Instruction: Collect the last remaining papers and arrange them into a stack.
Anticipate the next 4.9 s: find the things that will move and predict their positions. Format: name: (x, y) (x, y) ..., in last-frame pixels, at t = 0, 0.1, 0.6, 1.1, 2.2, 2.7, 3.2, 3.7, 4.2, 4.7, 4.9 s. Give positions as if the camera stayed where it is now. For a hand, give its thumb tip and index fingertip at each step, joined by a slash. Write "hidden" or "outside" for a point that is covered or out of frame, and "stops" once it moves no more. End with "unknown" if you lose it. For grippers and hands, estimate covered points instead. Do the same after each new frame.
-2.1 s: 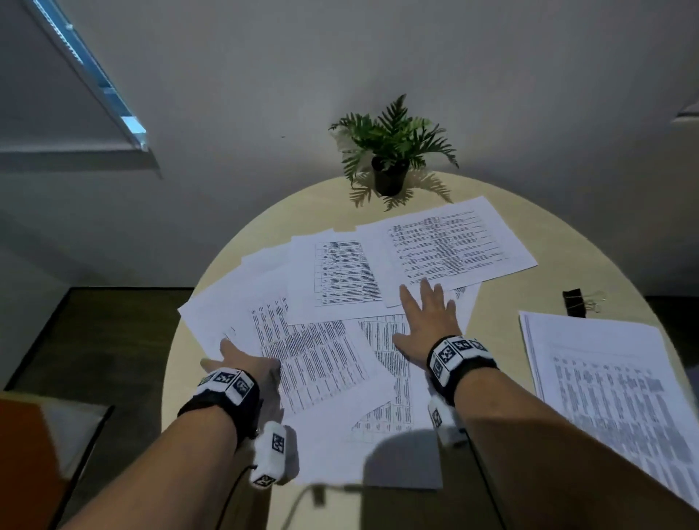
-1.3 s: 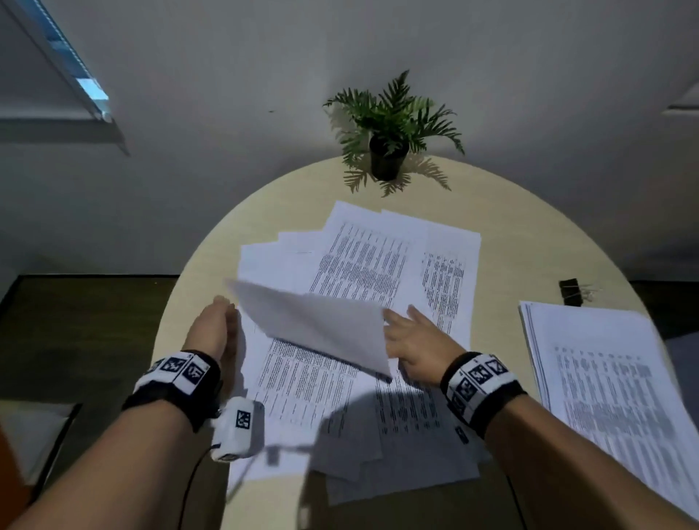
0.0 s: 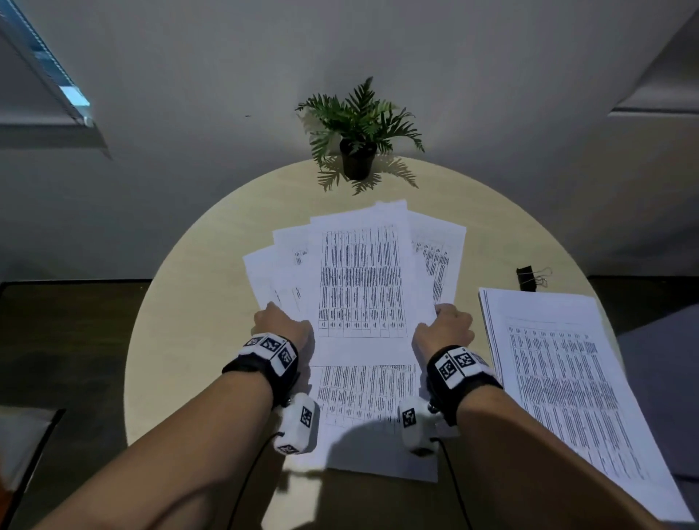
loose printed sheets: (358, 311) (361, 309) (355, 301) (350, 269) (313, 288) (272, 356) (260, 364) (308, 367) (262, 373) (236, 374) (234, 363)
single printed sheet: hidden hidden hidden hidden hidden (355, 442) (355, 442) (355, 442) (338, 313) (329, 311) (261, 303)
left hand: (303, 326)/(281, 318) (314, 330)/(295, 315) (306, 334)/(282, 301) (307, 303)/(264, 302) (252, 328)/(249, 306) (211, 379)/(210, 370) (198, 368)/(200, 366) (240, 361)/(236, 356) (190, 375)/(177, 361) (165, 389)/(148, 359) (147, 380)/(143, 343)
right hand: (428, 328)/(438, 311) (424, 322)/(445, 304) (411, 313)/(421, 290) (403, 317)/(403, 277) (425, 257)/(425, 283) (455, 247)/(444, 242) (412, 239)/(402, 245) (390, 330)/(379, 325) (397, 341)/(376, 301) (405, 327)/(392, 288) (383, 290)/(362, 261)

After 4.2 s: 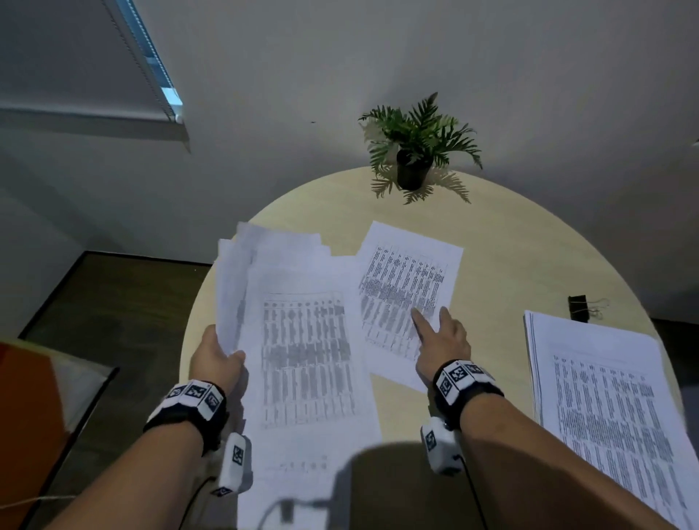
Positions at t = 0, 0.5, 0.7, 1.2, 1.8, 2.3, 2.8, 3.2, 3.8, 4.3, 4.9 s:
loose printed sheets: (300, 361) (277, 357) (278, 347) (347, 358) (371, 293) (386, 237) (390, 266) (400, 277) (396, 294) (396, 286) (397, 281)
single printed sheet: (402, 301) (395, 298) (377, 266) (376, 361) hidden hidden hidden hidden hidden hidden hidden
left hand: (238, 351)/(229, 337) (216, 360)/(204, 331) (203, 349)/(204, 316) (289, 339)/(277, 342) (312, 301)/(304, 272) (326, 291)/(304, 238) (322, 267)/(313, 246) (325, 280)/(320, 243) (332, 273)/(327, 241) (340, 266)/(321, 231) (327, 238)/(319, 209)
right hand: (434, 352)/(416, 309) (443, 338)/(434, 298) (426, 298)/(409, 268) (407, 364)/(395, 338) (434, 297)/(426, 275) (455, 289)/(475, 250) (456, 266)/(471, 230) (479, 254)/(575, 171) (489, 256)/(523, 175) (476, 250)/(525, 174) (462, 266)/(467, 245)

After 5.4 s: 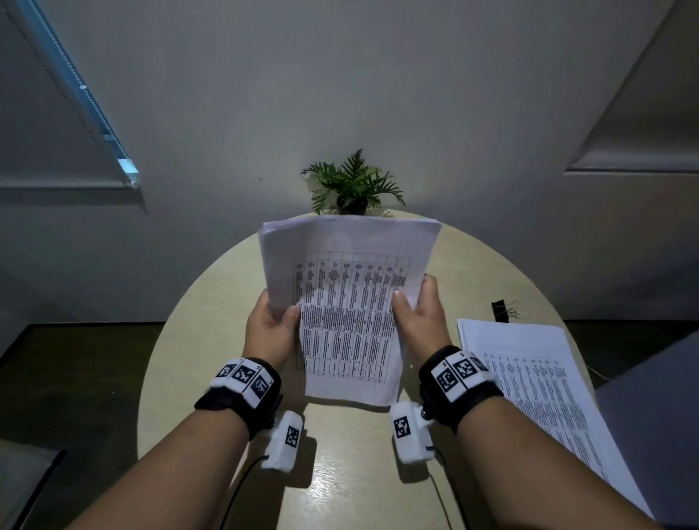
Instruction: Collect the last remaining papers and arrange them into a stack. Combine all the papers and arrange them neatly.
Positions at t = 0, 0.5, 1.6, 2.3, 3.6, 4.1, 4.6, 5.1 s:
loose printed sheets: (349, 308) (486, 393) hidden hidden hidden hidden hidden hidden
stack of printed papers: (541, 404) (541, 404) (507, 399) (327, 333) (304, 254) (315, 297) (312, 321) (304, 329)
left hand: (294, 310)/(293, 288) (435, 375)/(438, 350) (411, 389)/(403, 381) (286, 325)/(263, 285) (278, 293)/(248, 316) (275, 299)/(273, 274) (279, 312)/(261, 279) (264, 275)/(245, 232)
right hand: (393, 291)/(399, 276) (547, 392)/(537, 362) (510, 396)/(504, 377) (380, 302)/(397, 269) (403, 257)/(401, 251) (379, 278)/(399, 248) (386, 297)/(396, 266) (396, 262)/(386, 228)

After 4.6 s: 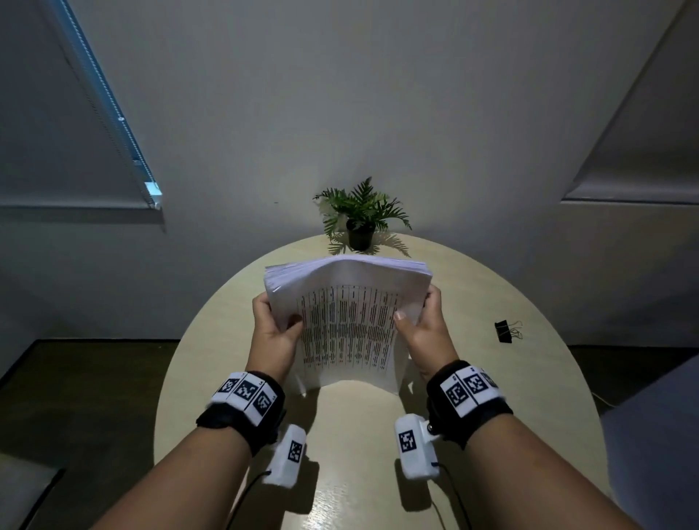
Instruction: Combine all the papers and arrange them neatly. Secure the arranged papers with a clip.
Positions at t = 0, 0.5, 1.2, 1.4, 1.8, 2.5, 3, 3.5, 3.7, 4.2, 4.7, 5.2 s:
stack of printed papers: (347, 322) (345, 327) (338, 324) (339, 324) (345, 325) (370, 427) (382, 431) (380, 422) (381, 423) (379, 429) (370, 434) (366, 435)
black binder clip: (503, 331) (503, 331) (503, 331) (503, 331) (503, 331) (503, 331) (503, 331) (503, 331) (500, 328) (400, 327) (362, 343) (358, 349)
left hand: (299, 324)/(286, 293) (289, 289)/(277, 250) (283, 296)/(285, 274) (278, 294)/(281, 280) (280, 288)/(282, 272) (325, 391)/(320, 381) (350, 351)/(360, 353) (351, 346)/(350, 349) (350, 346)/(349, 348) (353, 346)/(352, 346) (349, 348)/(347, 348) (345, 345)/(346, 346)
right hand: (398, 312)/(408, 283) (409, 280)/(400, 249) (334, 283)/(317, 259) (351, 276)/(334, 270) (406, 293)/(400, 284) (424, 374)/(417, 367) (427, 382)/(418, 376) (512, 329)/(523, 328) (517, 325)/(525, 327) (407, 312)/(411, 310) (367, 327)/(357, 327) (363, 348)/(362, 341)

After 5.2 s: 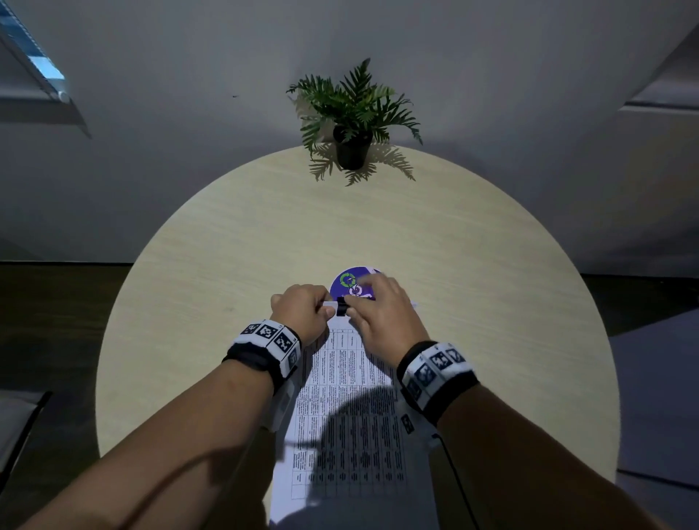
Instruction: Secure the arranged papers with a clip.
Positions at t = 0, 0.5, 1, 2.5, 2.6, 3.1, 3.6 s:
stack of printed papers: (352, 415) (349, 416) (324, 408) (335, 290) (342, 298) (359, 282) (357, 281)
black binder clip: (344, 306) (347, 303) (346, 288) (339, 194) (344, 211) (363, 210) (357, 207)
left hand: (328, 303)/(329, 304) (331, 302)/(333, 305) (317, 288)/(319, 295) (283, 327)/(275, 306) (292, 327)/(282, 311) (299, 348)/(315, 329) (306, 354)/(303, 321)
right hand: (351, 312)/(350, 302) (377, 340)/(356, 296) (342, 298)/(340, 269) (393, 327)/(399, 309) (404, 332)/(405, 315) (416, 334)/(419, 304) (422, 342)/(419, 311)

